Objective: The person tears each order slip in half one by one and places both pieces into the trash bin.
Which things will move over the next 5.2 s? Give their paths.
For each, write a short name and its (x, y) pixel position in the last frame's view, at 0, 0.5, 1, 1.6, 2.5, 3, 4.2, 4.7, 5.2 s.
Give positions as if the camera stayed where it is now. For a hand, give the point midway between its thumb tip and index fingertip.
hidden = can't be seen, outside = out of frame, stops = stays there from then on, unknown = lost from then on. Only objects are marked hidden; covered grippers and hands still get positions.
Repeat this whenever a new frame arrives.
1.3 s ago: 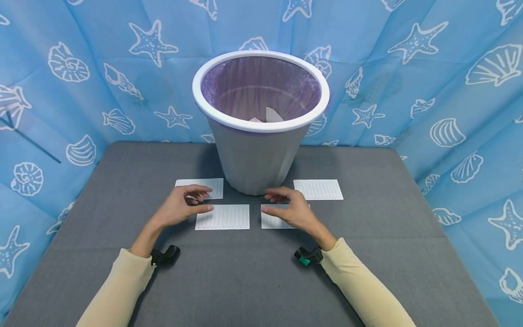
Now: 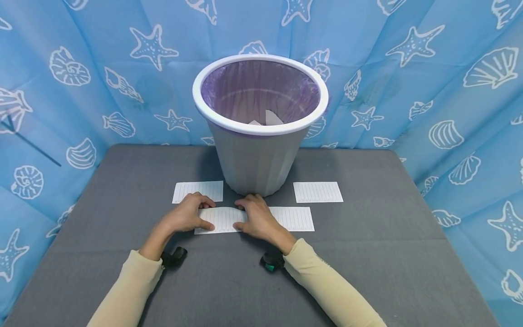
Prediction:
white lined order slip: (221, 219) (222, 225) (241, 203) (255, 195) (261, 198) (259, 201) (257, 201) stops
left hand: (219, 218) (222, 213) (240, 195) (253, 186) (265, 188) (265, 187) (262, 186) stops
right hand: (239, 214) (241, 215) (255, 195) (268, 186) (270, 187) (268, 188) stops

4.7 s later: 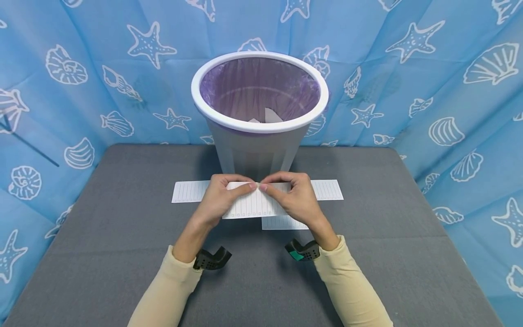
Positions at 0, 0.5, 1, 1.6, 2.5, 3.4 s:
white lined order slip: (257, 201) (255, 200) (255, 199) (242, 194) (231, 188) (183, 145)
left hand: (262, 186) (260, 185) (260, 183) (252, 178) (241, 171) (188, 117)
right hand: (266, 187) (264, 187) (266, 185) (269, 183) (274, 181) (316, 143)

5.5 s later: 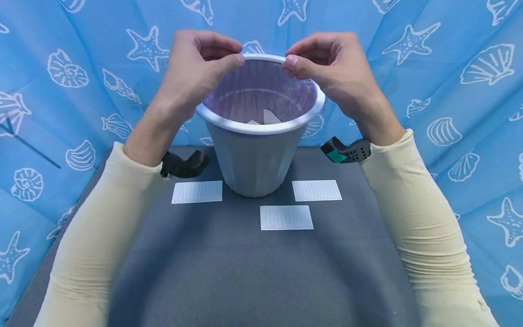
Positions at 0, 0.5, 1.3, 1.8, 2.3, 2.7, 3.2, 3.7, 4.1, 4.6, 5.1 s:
left hand: (247, 55) (228, 113) (237, 172) (249, 182) (268, 200) (274, 207) (274, 212) (273, 214) (272, 216) (271, 215) (274, 208)
right hand: (291, 62) (316, 115) (310, 176) (307, 182) (301, 195) (298, 201) (296, 205) (293, 212) (293, 213) (292, 212) (288, 208)

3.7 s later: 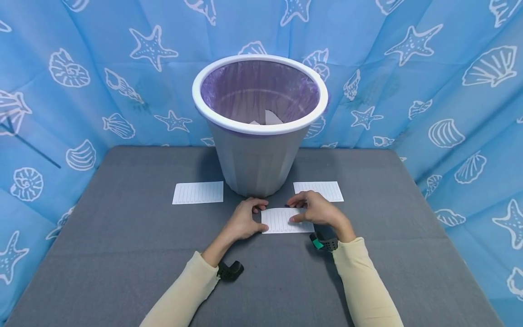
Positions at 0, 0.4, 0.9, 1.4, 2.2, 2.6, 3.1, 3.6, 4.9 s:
white lined order slip: (287, 221) (287, 221) (286, 223) (283, 221) (267, 199) (260, 191) (260, 195) (255, 198) (232, 191)
left hand: (274, 215) (273, 217) (272, 216) (275, 209) (266, 190) (259, 183) (263, 186) (258, 186) (241, 176)
right hand: (294, 213) (294, 214) (293, 213) (289, 209) (278, 192) (272, 184) (268, 186) stops

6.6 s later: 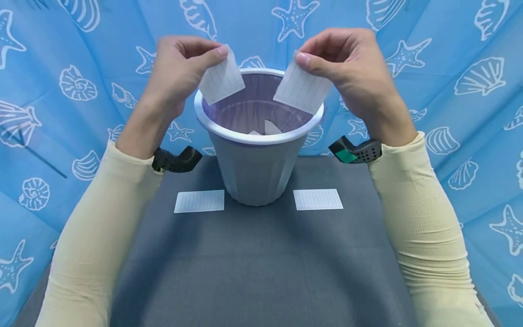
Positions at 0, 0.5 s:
white lined order slip: (221, 77) (235, 62)
left hand: (230, 52) (245, 37)
right hand: (304, 60) (287, 44)

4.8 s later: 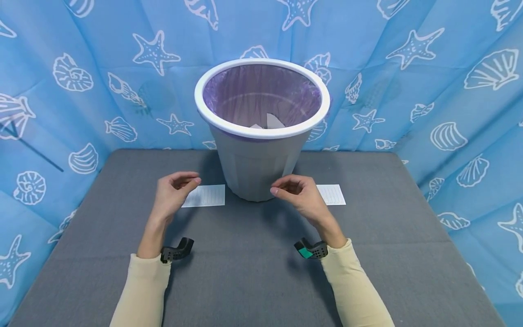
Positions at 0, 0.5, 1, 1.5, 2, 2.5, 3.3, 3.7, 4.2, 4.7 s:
white lined order slip: (203, 195) (203, 195) (200, 196) (199, 205) (200, 211) (210, 215) (253, 198) (264, 193) (266, 194) (263, 197)
left hand: (204, 179) (195, 186) (194, 194) (198, 201) (202, 211) (213, 216) (253, 197) (263, 188) stops
right hand: (278, 190) (253, 205) (238, 213) (222, 205) (218, 212) (227, 217) (267, 196) (280, 189) (276, 187) (272, 188)

